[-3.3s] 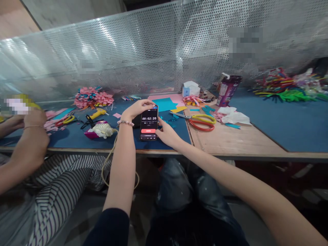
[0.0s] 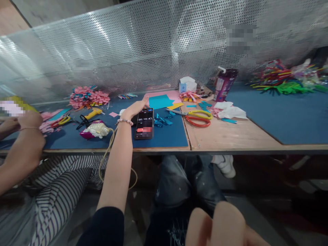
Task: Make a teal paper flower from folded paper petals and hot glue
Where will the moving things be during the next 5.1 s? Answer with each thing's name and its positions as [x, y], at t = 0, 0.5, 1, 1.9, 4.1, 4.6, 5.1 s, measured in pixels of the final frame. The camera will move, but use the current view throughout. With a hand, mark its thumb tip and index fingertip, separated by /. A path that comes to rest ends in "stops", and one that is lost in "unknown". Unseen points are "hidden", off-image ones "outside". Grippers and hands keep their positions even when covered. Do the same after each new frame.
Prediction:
black smartphone: [145, 124] [145, 125] [144, 125] [142, 117] [136, 119] stops
left hand: [148, 98]/[150, 109] [155, 119]/[152, 109] [155, 118]/[153, 107] [153, 114]/[136, 75] [155, 112]/[157, 106] [164, 116]/[165, 116] [166, 116]/[166, 117]

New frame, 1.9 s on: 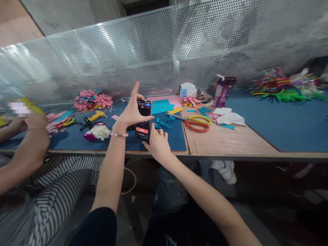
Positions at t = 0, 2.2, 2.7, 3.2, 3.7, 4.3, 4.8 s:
black smartphone: [143, 120] [137, 122] stops
left hand: [154, 118]/[138, 82] [156, 116]/[158, 110] [164, 120]/[165, 120] [167, 120]/[166, 121] [166, 119]/[168, 116] [167, 116]/[168, 115] [167, 116]/[166, 116]
right hand: [145, 141]/[153, 124] [170, 121]/[169, 120] [169, 121]/[168, 120] [170, 121]/[169, 121] [170, 116]/[169, 116] stops

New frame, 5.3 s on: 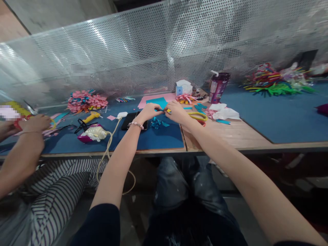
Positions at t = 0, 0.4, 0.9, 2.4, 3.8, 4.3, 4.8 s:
left hand: [163, 112]/[163, 112] [163, 112]/[162, 113] [164, 110]/[162, 112] [163, 113]/[161, 114] [158, 119]/[156, 116] [158, 113]/[158, 110] [160, 117]/[160, 115]

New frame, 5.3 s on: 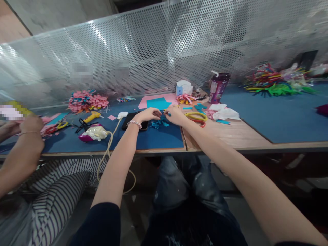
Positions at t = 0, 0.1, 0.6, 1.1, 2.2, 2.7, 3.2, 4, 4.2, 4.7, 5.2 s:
left hand: [161, 120]/[162, 117] [161, 120]/[162, 118] [160, 117]/[160, 116] [161, 115]/[161, 114] [162, 115]/[163, 112] [162, 114]/[162, 113] [162, 114]/[163, 113] [162, 114]/[163, 114] [163, 113]/[163, 114] [163, 110]/[163, 111] [163, 110]/[162, 111]
right hand: [166, 115]/[164, 116] [166, 115]/[164, 116] [164, 116]/[163, 115] [163, 116]/[163, 113] [165, 114]/[165, 108] [165, 114]/[165, 108] [163, 115]/[164, 107] [164, 114]/[164, 107] [164, 115]/[164, 106] [166, 109]/[167, 103] [166, 108]/[166, 106]

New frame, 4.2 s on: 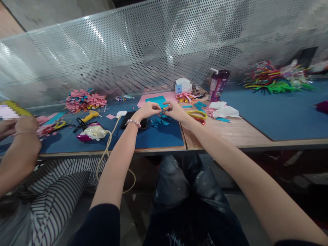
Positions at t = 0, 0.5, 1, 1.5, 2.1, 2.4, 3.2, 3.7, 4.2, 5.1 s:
left hand: [162, 112]/[162, 113] [162, 109]/[162, 110] [162, 109]/[161, 110] [161, 109]/[161, 109] [163, 111]/[162, 111] [161, 116]/[161, 115] [159, 119]/[159, 119] [162, 111]/[161, 113] [154, 123]/[152, 122] [159, 112]/[158, 115]
right hand: [163, 113]/[163, 105] [165, 108]/[166, 102] [165, 106]/[165, 104] [162, 107]/[162, 103] [162, 109]/[162, 106] [163, 110]/[164, 106] [167, 116]/[165, 117] [162, 113]/[163, 113] [163, 115]/[163, 114] [160, 113]/[163, 114]

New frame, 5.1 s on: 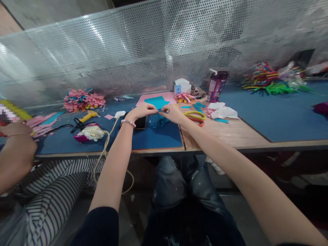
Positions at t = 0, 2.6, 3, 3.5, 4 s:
folded teal paper petal: [159, 110] [173, 68] [157, 89] [159, 100] [162, 104]
yellow hot glue gun: [89, 115] hidden [177, 101] [196, 101] [198, 117]
left hand: [158, 112]/[157, 115] [173, 67]/[174, 69] [157, 90]/[155, 91] [160, 102]/[157, 102] [161, 105]/[159, 105]
right hand: [159, 113]/[162, 115] [167, 76]/[157, 80] [171, 99]/[169, 101] [187, 104]/[182, 109] [187, 116]/[184, 119]

